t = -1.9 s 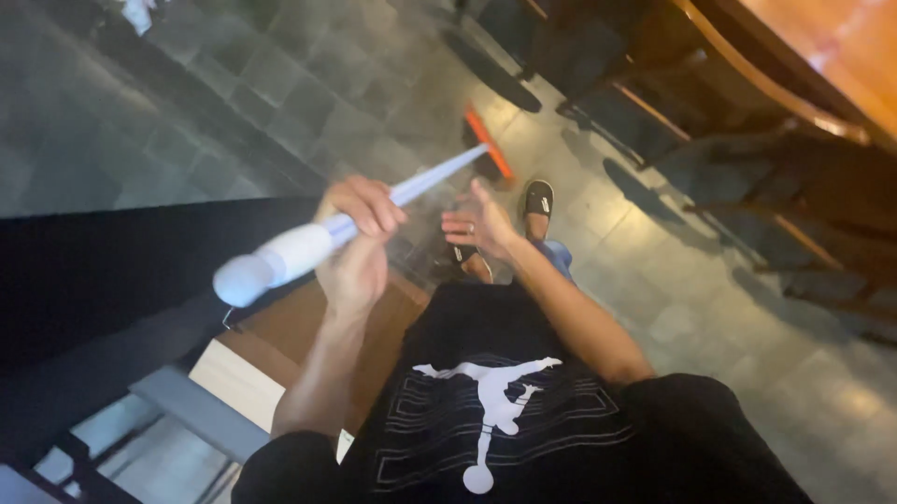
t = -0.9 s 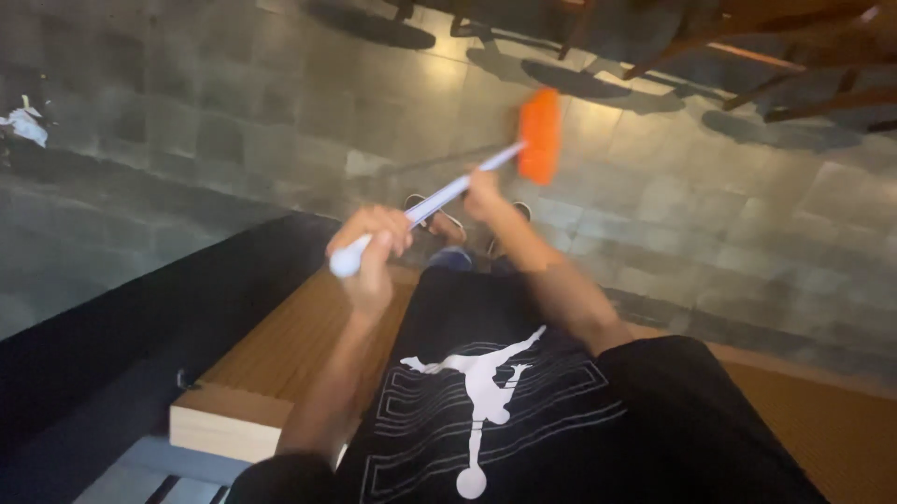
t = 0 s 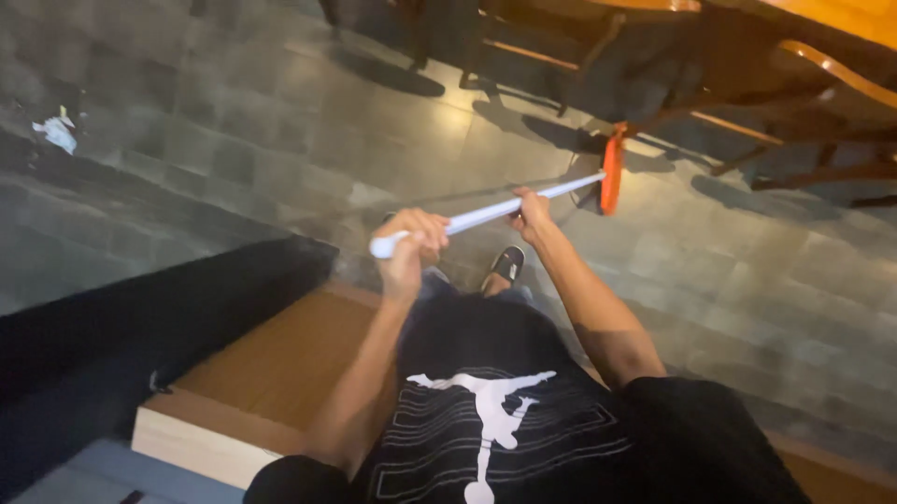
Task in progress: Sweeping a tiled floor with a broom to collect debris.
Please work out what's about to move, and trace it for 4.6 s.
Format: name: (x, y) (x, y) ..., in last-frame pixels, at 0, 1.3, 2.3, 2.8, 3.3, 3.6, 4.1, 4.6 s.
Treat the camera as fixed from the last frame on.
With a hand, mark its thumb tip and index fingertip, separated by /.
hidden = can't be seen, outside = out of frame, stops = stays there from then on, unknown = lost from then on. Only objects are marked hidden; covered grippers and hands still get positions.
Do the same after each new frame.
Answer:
broom with orange head and pale blue handle: (498, 211) (199, 158) (180, 104) (234, 99) (204, 79) (169, 106) (44, 83) (94, 117)
left hand: (418, 236)/(425, 246) (60, 203)/(77, 226) (42, 118)/(64, 129) (96, 110)/(113, 135) outside/(10, 84) outside/(20, 85) outside outside
right hand: (516, 187)/(514, 193) (251, 143)/(266, 154) (236, 116)/(242, 127) (282, 113)/(284, 120) (276, 88)/(280, 100) (234, 110)/(241, 117) (127, 90)/(135, 92) (187, 103)/(186, 112)

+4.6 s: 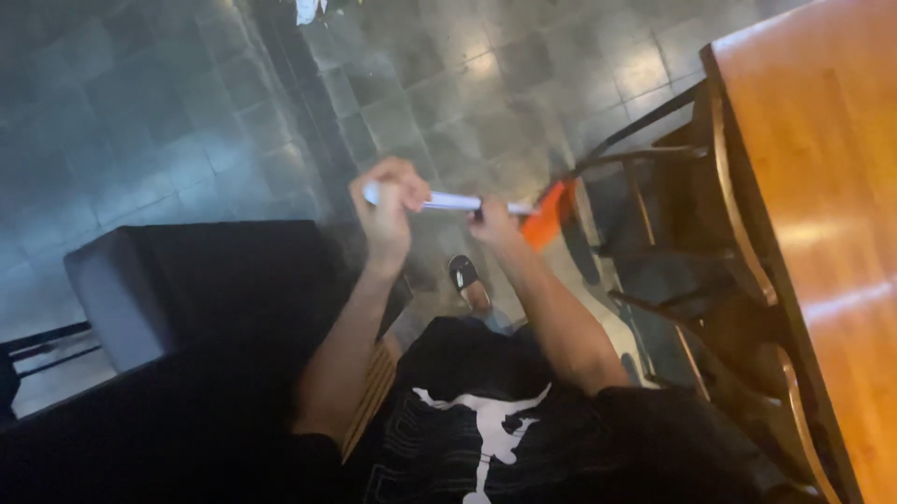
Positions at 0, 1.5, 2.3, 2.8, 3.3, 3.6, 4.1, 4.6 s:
broom with orange head and pale blue handle: (460, 203) (420, 23) outside outside outside outside outside outside
left hand: (402, 184)/(409, 188) outside/(377, 13) outside outside outside outside outside outside
right hand: (479, 182)/(474, 189) (416, 45)/(425, 56) (407, 31)/(418, 40) (405, 9)/(410, 26) outside outside outside outside

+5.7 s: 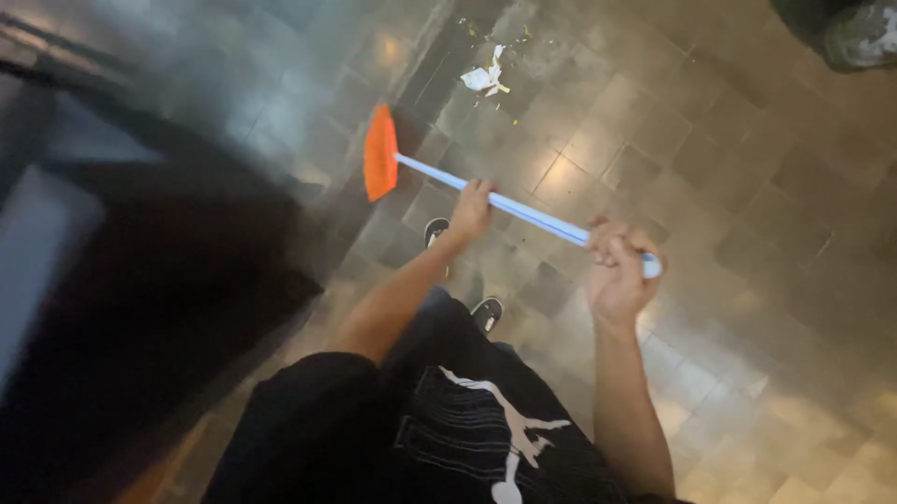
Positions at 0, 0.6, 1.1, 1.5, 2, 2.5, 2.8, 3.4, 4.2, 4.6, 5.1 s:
broom with orange head and pale blue handle: (502, 203) (617, 160) (563, 149) (671, 136) (731, 105) (565, 42) (658, 42) outside outside outside outside
crumpled white tissue wad: (478, 80) (573, 43) (583, 33) (609, 25) (624, 78) stops
narrow twisted white tissue scrap: (498, 56) outside (609, 105) stops
small yellow food strip: (503, 88) (591, 51) (657, 147) stops
left hand: (489, 201)/(496, 190) (601, 171)/(616, 162) (539, 172)/(549, 159) (639, 169)/(649, 159) (676, 136)/(700, 122) (519, 68)/(531, 62) (607, 81)/(622, 77) (567, 19)/(585, 10) (670, 34)/(688, 24) (544, 40)/(549, 38) (660, 54)/(670, 41)
right hand: (615, 245)/(616, 263) (747, 278)/(735, 287) (718, 184)/(714, 211) (754, 143)/(770, 166) outside (687, 52)/(682, 70) (796, 9)/(781, 36) outside outside/(893, 22) outside outside

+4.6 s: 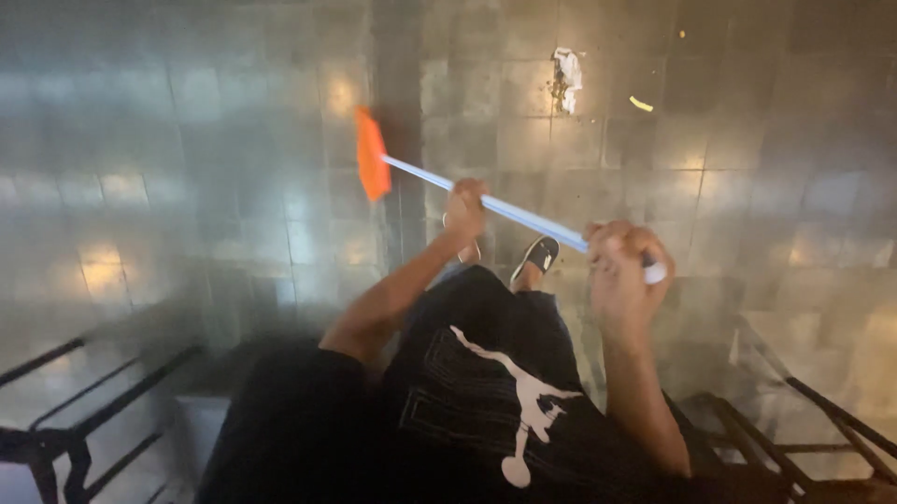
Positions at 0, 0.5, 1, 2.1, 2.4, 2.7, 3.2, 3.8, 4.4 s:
broom with orange head and pale blue handle: (493, 204) (593, 176) (465, 124) outside outside outside outside outside outside
left hand: (480, 194)/(482, 189) (591, 168)/(593, 155) (453, 123)/(462, 107) outside outside outside outside outside outside
right hand: (614, 241)/(618, 261) (637, 284)/(647, 289) (622, 184)/(613, 191) outside outside outside outside outside outside

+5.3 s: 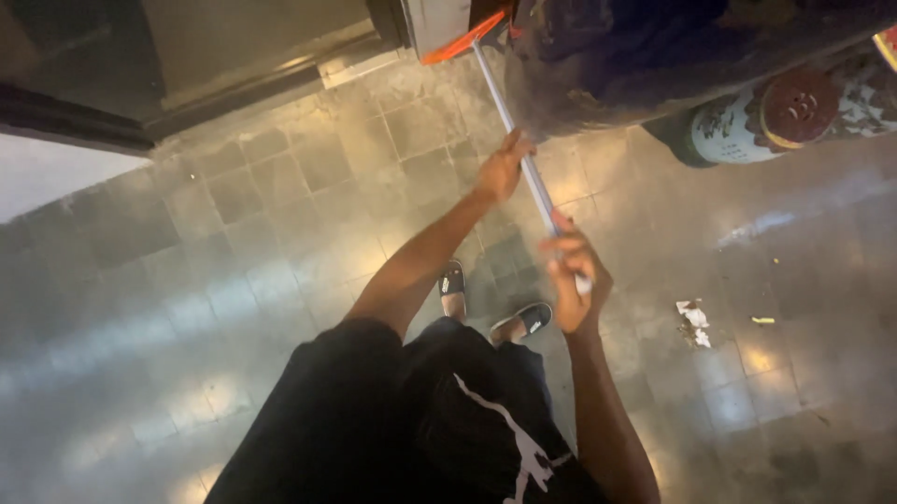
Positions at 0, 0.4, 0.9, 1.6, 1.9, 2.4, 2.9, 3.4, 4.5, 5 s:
broom with orange head and pale blue handle: (528, 168) (532, 167) (522, 167) (524, 178) (535, 222) (533, 211) (554, 271) (557, 263) (713, 363) (752, 381)
left hand: (513, 162)/(531, 151) (521, 163)/(534, 155) (511, 161)/(525, 149) (510, 167)/(524, 157) (525, 212)/(534, 202) (516, 193)/(532, 191) (533, 258)/(547, 254) (535, 242)/(547, 237) (660, 328)/(674, 325) (704, 355)/(720, 346)
right hand: (556, 260)/(564, 271) (550, 241)/(559, 254) (549, 252)/(551, 265) (557, 266)/(557, 279) (586, 316)/(585, 326) (590, 310)/(583, 320) (626, 406)/(626, 418) (633, 336)/(622, 351) (830, 482)/(830, 498) outside

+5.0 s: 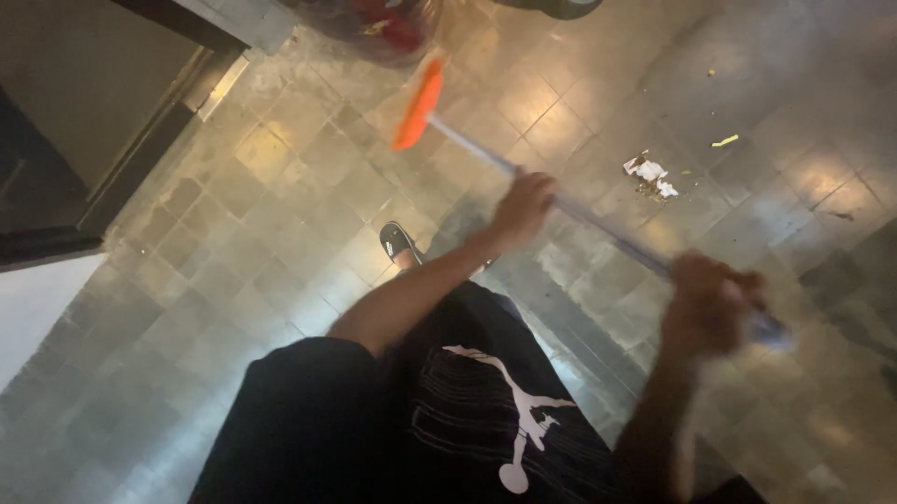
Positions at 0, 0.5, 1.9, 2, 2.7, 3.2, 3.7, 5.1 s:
broom with orange head and pale blue handle: (565, 206) (567, 194) (577, 25) (603, 12) outside outside outside (661, 62)
left hand: (550, 203)/(557, 187) (552, 189)/(562, 175) (552, 51)/(567, 43) (571, 51)/(589, 37) outside outside outside (624, 89)/(639, 82)
right hand: (731, 292)/(726, 302) (665, 277)/(666, 290) (660, 66)/(644, 81) (696, 49)/(676, 64) outside outside outside (759, 102)/(744, 99)

